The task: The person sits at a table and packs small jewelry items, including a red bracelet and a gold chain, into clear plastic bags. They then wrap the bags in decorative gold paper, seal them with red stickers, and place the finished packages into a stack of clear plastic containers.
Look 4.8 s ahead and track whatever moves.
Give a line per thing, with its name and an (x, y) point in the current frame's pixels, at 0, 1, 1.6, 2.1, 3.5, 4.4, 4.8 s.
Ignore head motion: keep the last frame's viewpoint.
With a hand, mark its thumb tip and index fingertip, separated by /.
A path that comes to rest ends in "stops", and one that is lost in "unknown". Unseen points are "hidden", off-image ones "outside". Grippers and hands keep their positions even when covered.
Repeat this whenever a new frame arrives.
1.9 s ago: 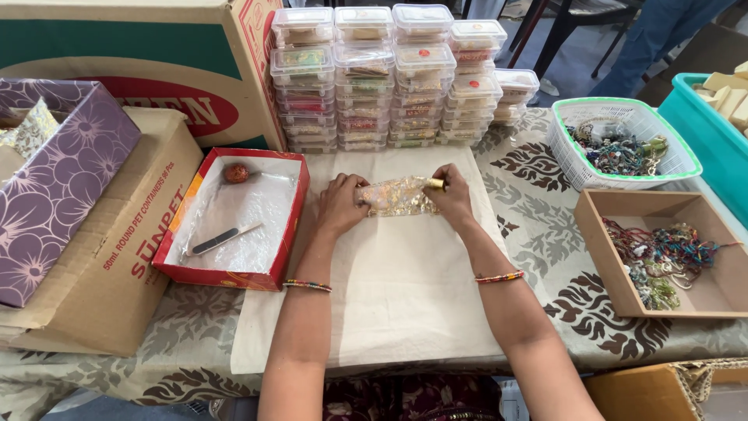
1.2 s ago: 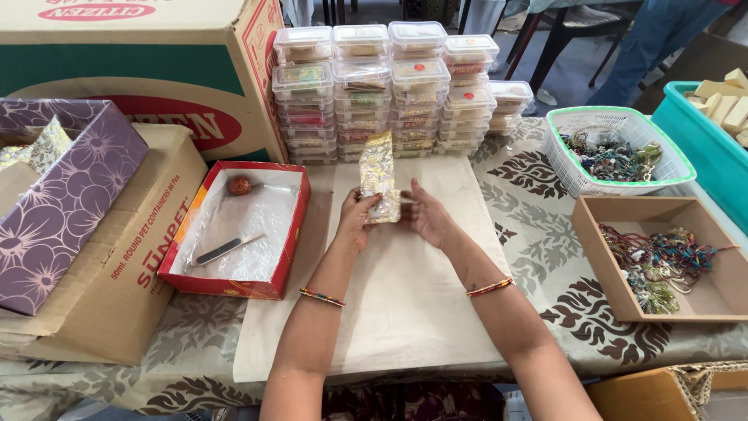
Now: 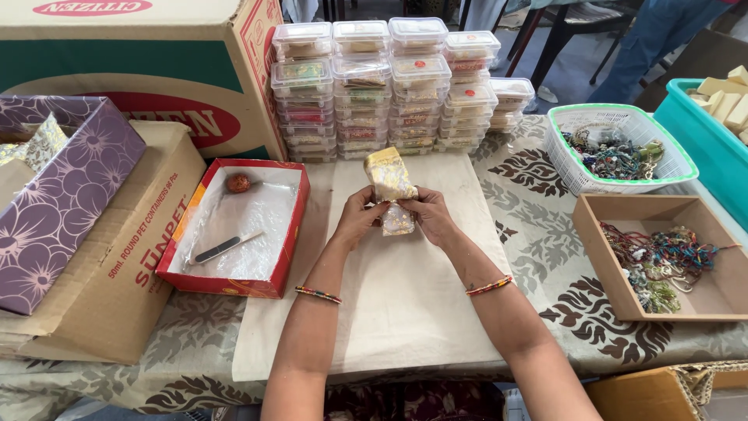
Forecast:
left hand: (389, 203)/(390, 196) (368, 195)/(377, 198) (381, 199)/(383, 199) (386, 205)/(388, 201) (368, 193)/(377, 194) (376, 192)/(371, 186) (372, 191)/(369, 186)
right hand: (403, 200)/(398, 193) (396, 208)/(389, 197) (399, 200)/(395, 195) (399, 201)/(394, 195) (394, 210)/(393, 197) (685, 265)/(687, 264) outside

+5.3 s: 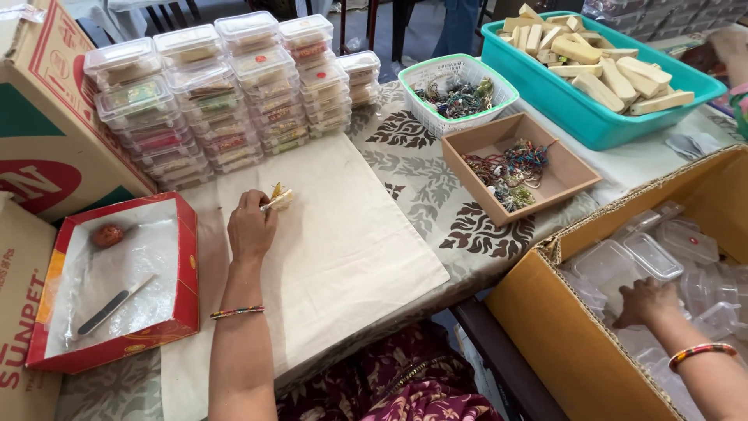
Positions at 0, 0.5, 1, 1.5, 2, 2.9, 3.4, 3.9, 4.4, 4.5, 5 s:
gold patterned foil pouch: (278, 198) (273, 191) (252, 186) (255, 178) (235, 179) (269, 182) (280, 187) (281, 188) (306, 159) (302, 172) (287, 195)
clear plastic container with red sticker: hidden (669, 196) (466, 200) (288, 204) (282, 195) (290, 199) (292, 203) (293, 202) (293, 202) (294, 202) (299, 211)
left hand: (271, 207)/(264, 200) (267, 200)/(261, 192) (250, 198)/(254, 189) (252, 192)/(252, 179) (243, 196)/(237, 178) (284, 206)/(271, 187) (286, 205)/(279, 196) (286, 206)/(277, 200) (283, 201)/(276, 198) (281, 200)/(270, 195) (278, 204)/(274, 188)
right hand: (616, 323)/(620, 287) (687, 229)/(695, 208) (313, 196)/(298, 178) (298, 215)/(295, 172) (301, 183)/(296, 193) (301, 192)/(299, 186) (298, 202)/(296, 188) (296, 198)/(297, 180) (323, 164)/(321, 158) (318, 171)/(315, 164) (303, 191)/(299, 184)

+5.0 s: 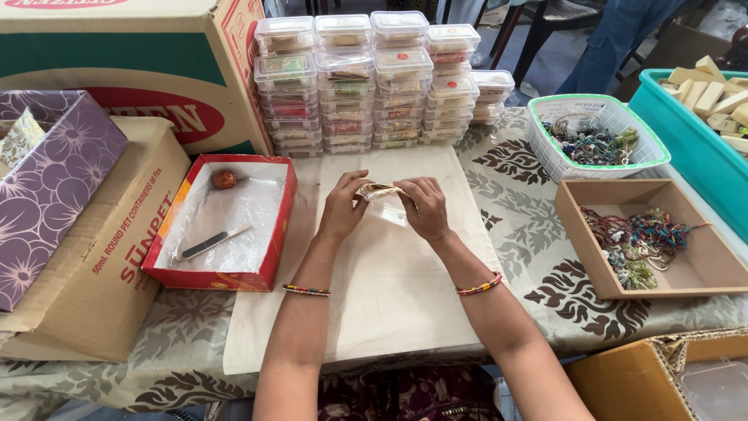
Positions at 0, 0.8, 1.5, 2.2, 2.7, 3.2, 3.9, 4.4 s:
gold patterned foil pouch: (380, 191) (384, 199) (388, 214) (382, 197) hidden hidden hidden hidden
clear plastic container with red sticker: (385, 208) (384, 205) (388, 214) (382, 191) (393, 160) (517, 35) (488, 56) (488, 56)
left hand: (368, 195)/(370, 180) (368, 210)/(365, 175) (371, 208)/(360, 172) (374, 203)/(368, 179) (380, 197)/(362, 160) (381, 198)/(376, 182) (387, 207)/(383, 197) (384, 218)/(382, 207)
right hand: (397, 191)/(396, 184) (400, 195)/(395, 185) (392, 212)/(417, 152) (389, 203)/(389, 179) (405, 172)/(404, 147) (540, 51)/(537, 37) (524, 76)/(535, 51) (624, 232)/(618, 201)

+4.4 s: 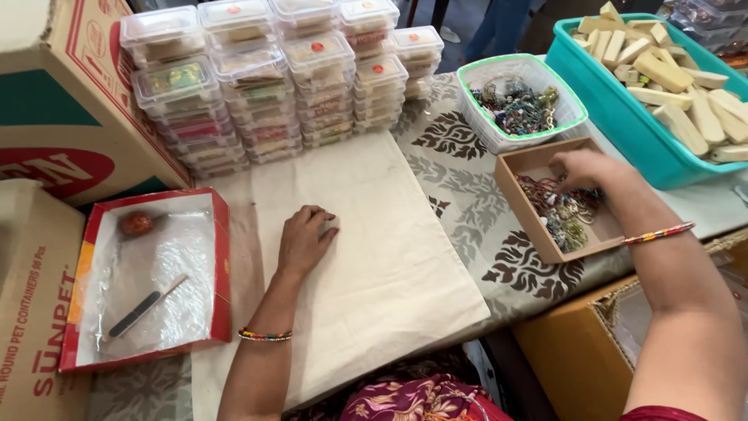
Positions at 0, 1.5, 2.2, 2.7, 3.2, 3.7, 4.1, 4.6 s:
red thread bracelet: hidden (437, 107) (334, 194) (328, 184) (318, 201) stops
left hand: (335, 231)/(330, 219) (361, 204)/(344, 173) (321, 196)/(326, 194) (305, 195)/(308, 188) (309, 205)/(311, 197) (315, 211)/(312, 205) (310, 205)/(309, 197) (311, 210)/(311, 204)
right hand: (556, 194)/(549, 165) (443, 90)/(437, 86) (335, 161)/(331, 152) (334, 174)/(335, 173) (320, 200)/(318, 196) (323, 205)/(313, 195) (317, 211)/(310, 198) (322, 194)/(319, 186)

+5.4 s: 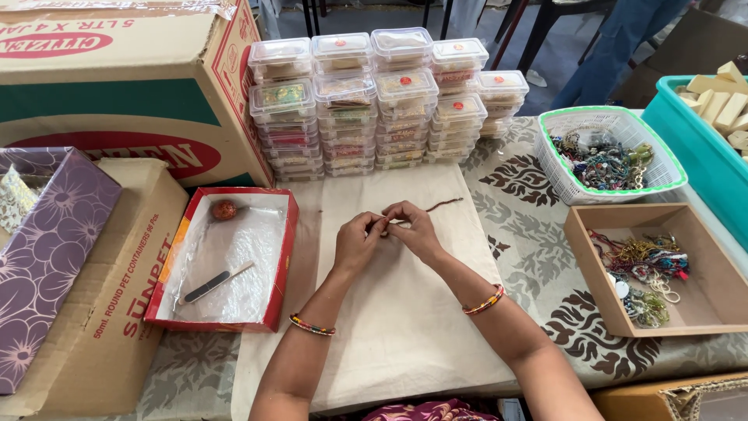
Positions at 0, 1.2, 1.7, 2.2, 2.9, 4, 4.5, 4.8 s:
red thread bracelet: (387, 222) (395, 226) (386, 223) (380, 213) (374, 207) (379, 219) stops
left hand: (385, 221)/(385, 220) (388, 225)/(393, 228) (379, 219)/(385, 222) (374, 212)/(381, 205) (366, 209)/(377, 201) (381, 224)/(383, 224) (382, 227)/(378, 220) (383, 227)/(384, 216)

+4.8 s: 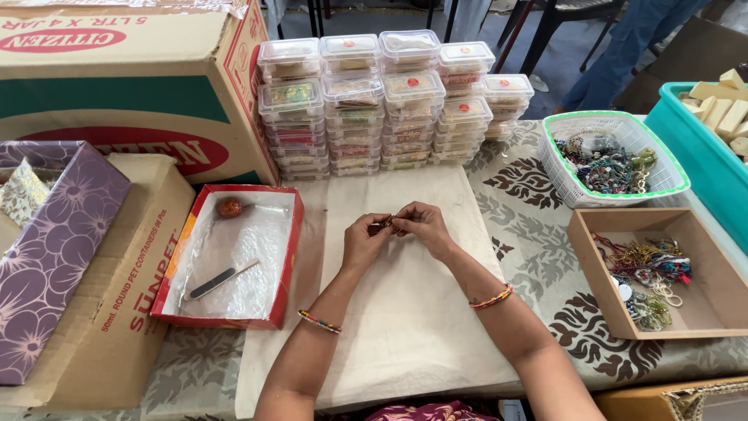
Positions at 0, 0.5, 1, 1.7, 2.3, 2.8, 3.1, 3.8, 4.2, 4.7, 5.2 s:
red thread bracelet: (386, 222) (389, 228) (394, 228) (395, 226) (394, 227) (395, 228) (396, 225) (382, 218) (425, 194) (438, 190) (432, 194)
flat dark metal tool: (214, 282) (214, 282) (214, 282) (215, 264) (256, 213) stops
small clear plastic bag: hidden hidden hidden hidden hidden (255, 265) (231, 250) (386, 241) (377, 235) (368, 221) (360, 211)
left hand: (390, 226)/(390, 216) (394, 227)/(392, 223) (399, 228)/(397, 224) (400, 227)/(399, 222) (401, 227)/(400, 223) (402, 226)/(401, 222) (402, 225)/(401, 220) (381, 219)/(379, 207) (411, 248)/(402, 239) (395, 257)/(405, 241) (425, 236)/(404, 202)
right hand: (399, 220)/(399, 216) (292, 246)/(287, 238) (269, 264)/(258, 262) (244, 280)/(234, 275) (272, 291)/(266, 273) (269, 295)/(263, 286) (256, 243)/(251, 238) (384, 222)/(374, 195) (422, 192)/(420, 183) (437, 186)/(438, 178) (431, 190)/(433, 181)

